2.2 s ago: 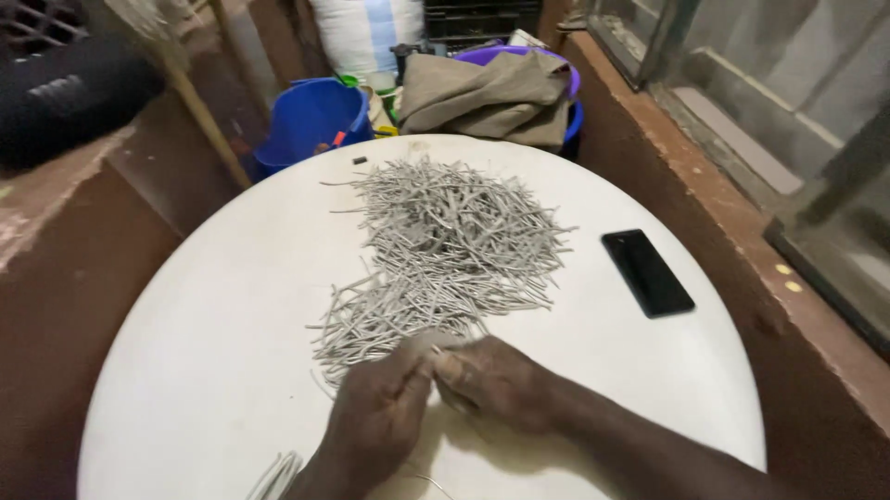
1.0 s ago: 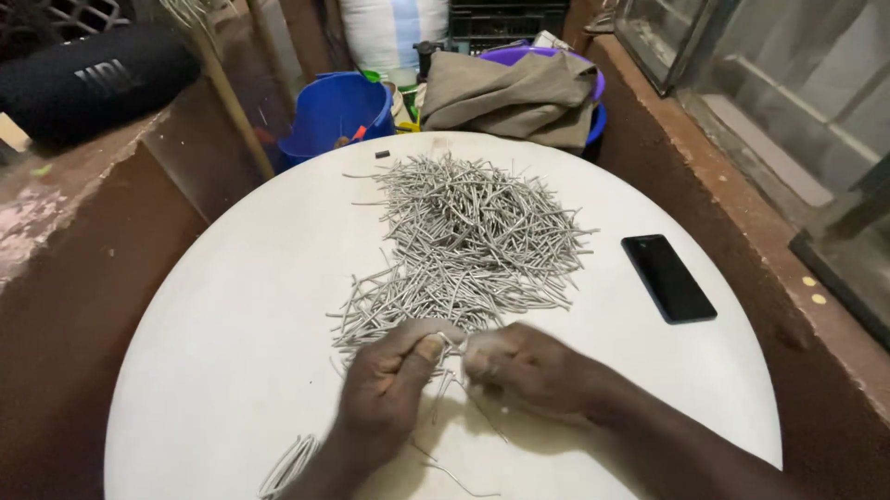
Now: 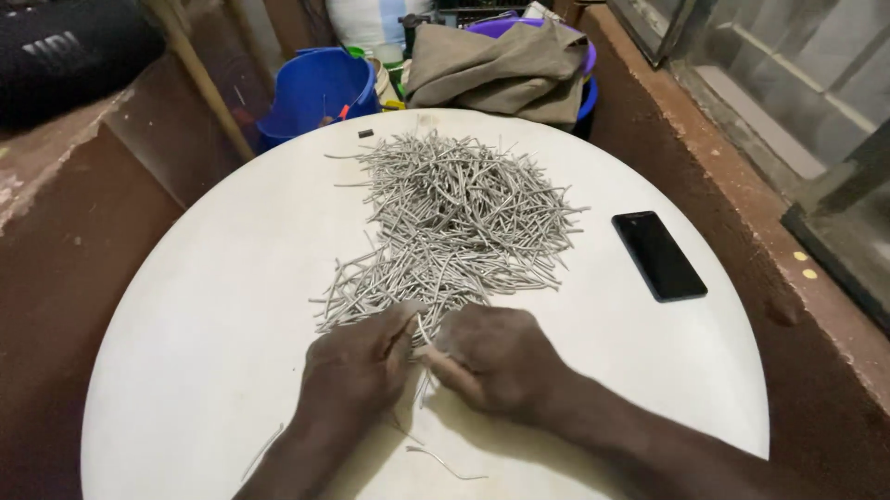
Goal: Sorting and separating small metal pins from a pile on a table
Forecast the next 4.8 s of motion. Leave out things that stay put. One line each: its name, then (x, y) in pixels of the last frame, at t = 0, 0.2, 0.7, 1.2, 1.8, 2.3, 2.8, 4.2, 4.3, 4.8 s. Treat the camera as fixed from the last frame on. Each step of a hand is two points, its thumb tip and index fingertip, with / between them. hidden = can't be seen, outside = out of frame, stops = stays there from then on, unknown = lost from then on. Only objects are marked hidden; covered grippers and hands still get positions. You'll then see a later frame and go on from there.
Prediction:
bundle of bent grey metal pins: (264, 450) (264, 450) (264, 450) (264, 450) (340, 450) (463, 327) (471, 351) (475, 258) (481, 271) (478, 336)
grey metal pin: hidden hidden hidden hidden hidden hidden hidden (405, 299) (418, 298) (348, 264)
left hand: (409, 333)/(421, 307) (416, 319)/(412, 343) (410, 307)/(425, 303) (182, 267)/(194, 243) (336, 436)/(340, 442) (446, 339)/(465, 287) (439, 366)/(456, 333) (412, 316)/(426, 314) (416, 319)/(440, 321) (334, 270)/(353, 297)
right hand: (424, 356)/(446, 369) (450, 318)/(471, 347) (445, 312)/(477, 332) (455, 306)/(448, 271) (404, 452)/(386, 374) (477, 292)/(447, 307) (469, 322)/(439, 352) (501, 258)/(466, 314) (502, 259)/(466, 279) (479, 363)/(491, 362)

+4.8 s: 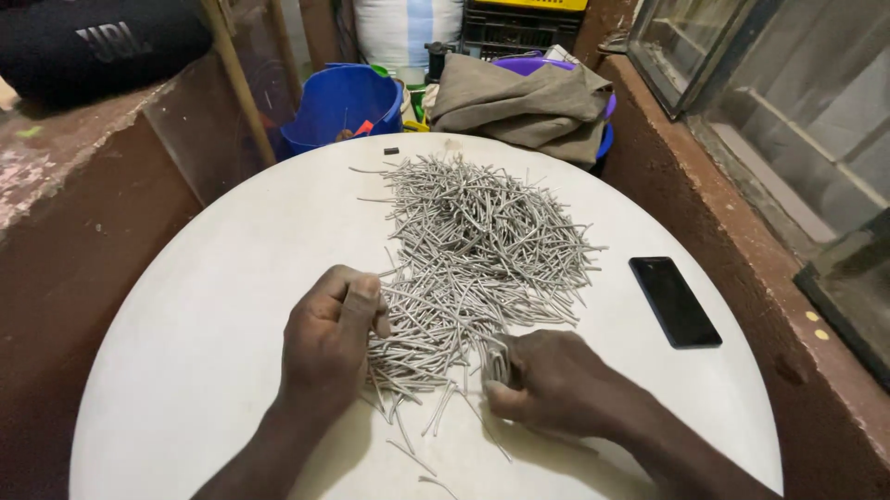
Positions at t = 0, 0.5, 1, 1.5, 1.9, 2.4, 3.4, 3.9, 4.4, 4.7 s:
bundle of bent grey metal pins: (496, 361) (507, 320) (496, 322) (492, 338) hidden hidden hidden hidden hidden hidden
grey metal pin: (385, 275) (381, 300) (445, 304) (443, 297) (451, 322) (463, 308) (457, 321) (422, 302) (403, 310) (490, 325)
left hand: (372, 280)/(385, 309) (350, 277)/(397, 277) (404, 310)/(433, 329) (400, 296)/(427, 302) (406, 318)/(429, 328) (407, 309)/(425, 325) (411, 312)/(407, 331) (394, 285)/(422, 295) (366, 288)/(396, 286) (425, 330)/(430, 342)
right hand: (498, 389)/(509, 389) (485, 336)/(475, 325) (508, 305)/(482, 340) (504, 301)/(502, 360) (498, 324)/(531, 368) (522, 314)/(547, 359) (508, 333)/(542, 396) (464, 340)/(515, 373) (438, 352)/(462, 392) (538, 323)/(586, 353)

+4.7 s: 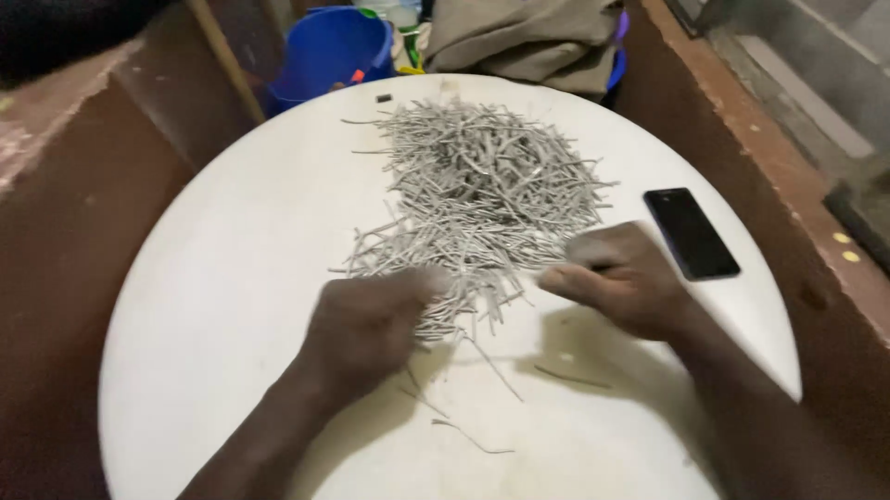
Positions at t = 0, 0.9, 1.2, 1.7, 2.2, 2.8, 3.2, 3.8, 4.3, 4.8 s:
grey metal pin: (494, 276) (502, 302) (499, 320) (473, 275) (434, 299) (466, 297) (464, 276) (459, 285) (477, 303) (481, 307)
left hand: (427, 286)/(434, 298) (441, 273)/(416, 221) (474, 325)/(495, 296) (437, 295)/(450, 276) (401, 277)/(423, 275) (439, 313)/(456, 304) (422, 275)/(438, 293) (432, 289)/(440, 285) (433, 319)/(450, 308) (449, 335)/(455, 312)
right hand: (544, 271)/(595, 298) (483, 326)/(554, 329) (487, 338)/(550, 342) (515, 266)/(496, 307) (456, 326)/(467, 345) (506, 296)/(509, 332) (503, 269)/(515, 313) (492, 299)/(506, 331) (506, 315)/(533, 334) (510, 311)/(545, 328)

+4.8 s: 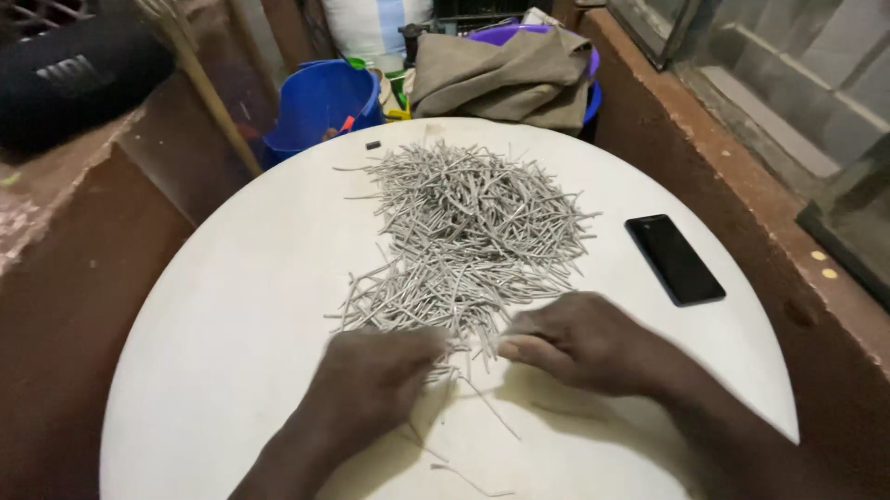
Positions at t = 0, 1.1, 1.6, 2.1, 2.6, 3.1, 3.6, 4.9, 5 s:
bundle of bent grey metal pins: hidden (495, 338) (495, 314) (528, 342) (486, 320) hidden hidden hidden hidden
left hand: (445, 372)/(450, 349) (439, 337)/(442, 293) (454, 349)/(457, 332) (439, 365)/(429, 339) (420, 345)/(427, 331) (442, 371)/(447, 376) (450, 389)/(446, 381) (481, 412)/(458, 422) (480, 450)/(481, 443)
right hand: (502, 346)/(538, 360) (484, 355)/(482, 370) (474, 331)/(470, 347) (527, 369)/(549, 368) (498, 306)/(491, 334) (497, 321)/(511, 342) (507, 309)/(510, 338) (519, 329)/(531, 356) (512, 390)/(554, 393)

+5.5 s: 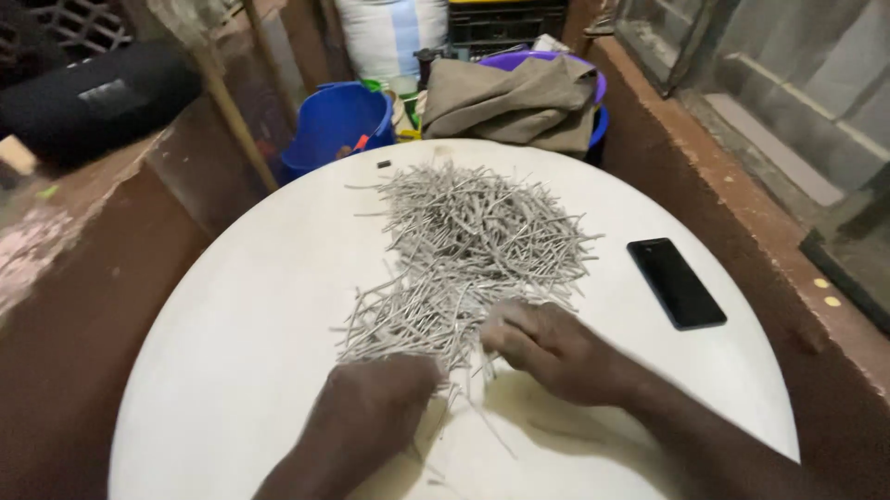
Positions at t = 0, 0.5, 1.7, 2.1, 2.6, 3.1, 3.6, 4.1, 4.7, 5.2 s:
bundle of bent grey metal pins: hidden (489, 306) (476, 317) (474, 322) hidden hidden hidden hidden (557, 338) (492, 335)
grey metal pin: hidden hidden (422, 329) (438, 338) (446, 338) (454, 337) (462, 336) (460, 320) (481, 342) (446, 309)
left hand: (436, 398)/(438, 397) (420, 344)/(428, 338) (429, 344)/(440, 347) (442, 348)/(455, 369) (406, 333)/(427, 331) (397, 339)/(417, 349) (430, 354)/(429, 360) (431, 348)/(444, 335) (449, 368)/(466, 342) (401, 333)/(402, 284)
right hand: (490, 330)/(495, 354) (481, 317)/(480, 331) (468, 329)/(474, 355) (462, 325)/(460, 351) (492, 344)/(475, 331) (483, 355)/(463, 424) (507, 323)/(538, 367) (484, 317)/(507, 352) (500, 315)/(551, 350) (462, 332)/(481, 360)

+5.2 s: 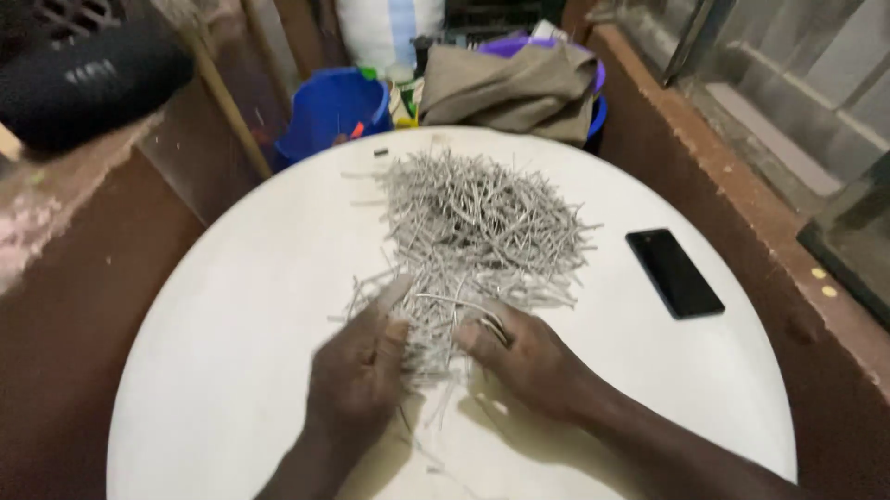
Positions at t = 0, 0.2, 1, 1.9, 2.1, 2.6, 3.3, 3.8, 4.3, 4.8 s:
bundle of bent grey metal pins: (492, 326) (481, 333) (488, 355) (455, 345) (458, 335) (521, 322) (556, 374) (551, 349) hidden hidden
grey metal pin: (448, 300) hidden hidden (434, 332) (437, 329) (469, 342) (489, 400) (476, 357) (469, 342) hidden
left hand: (403, 323)/(405, 275) (436, 337)/(428, 281) (404, 322)/(410, 309) (411, 337)/(425, 330) (412, 328)/(434, 326) (445, 354)/(451, 368) (467, 404)/(444, 417) (465, 376)/(438, 400) (454, 369)/(432, 394) (454, 378)/(429, 390)
right hand: (463, 323)/(481, 351) (466, 351)/(467, 347) (479, 370)/(506, 387) (476, 325)/(462, 380) (470, 317)/(469, 391) (495, 329)/(534, 346) (506, 374)/(547, 373) (493, 340)/(539, 355) (475, 312)/(500, 367) (485, 337)/(503, 363)

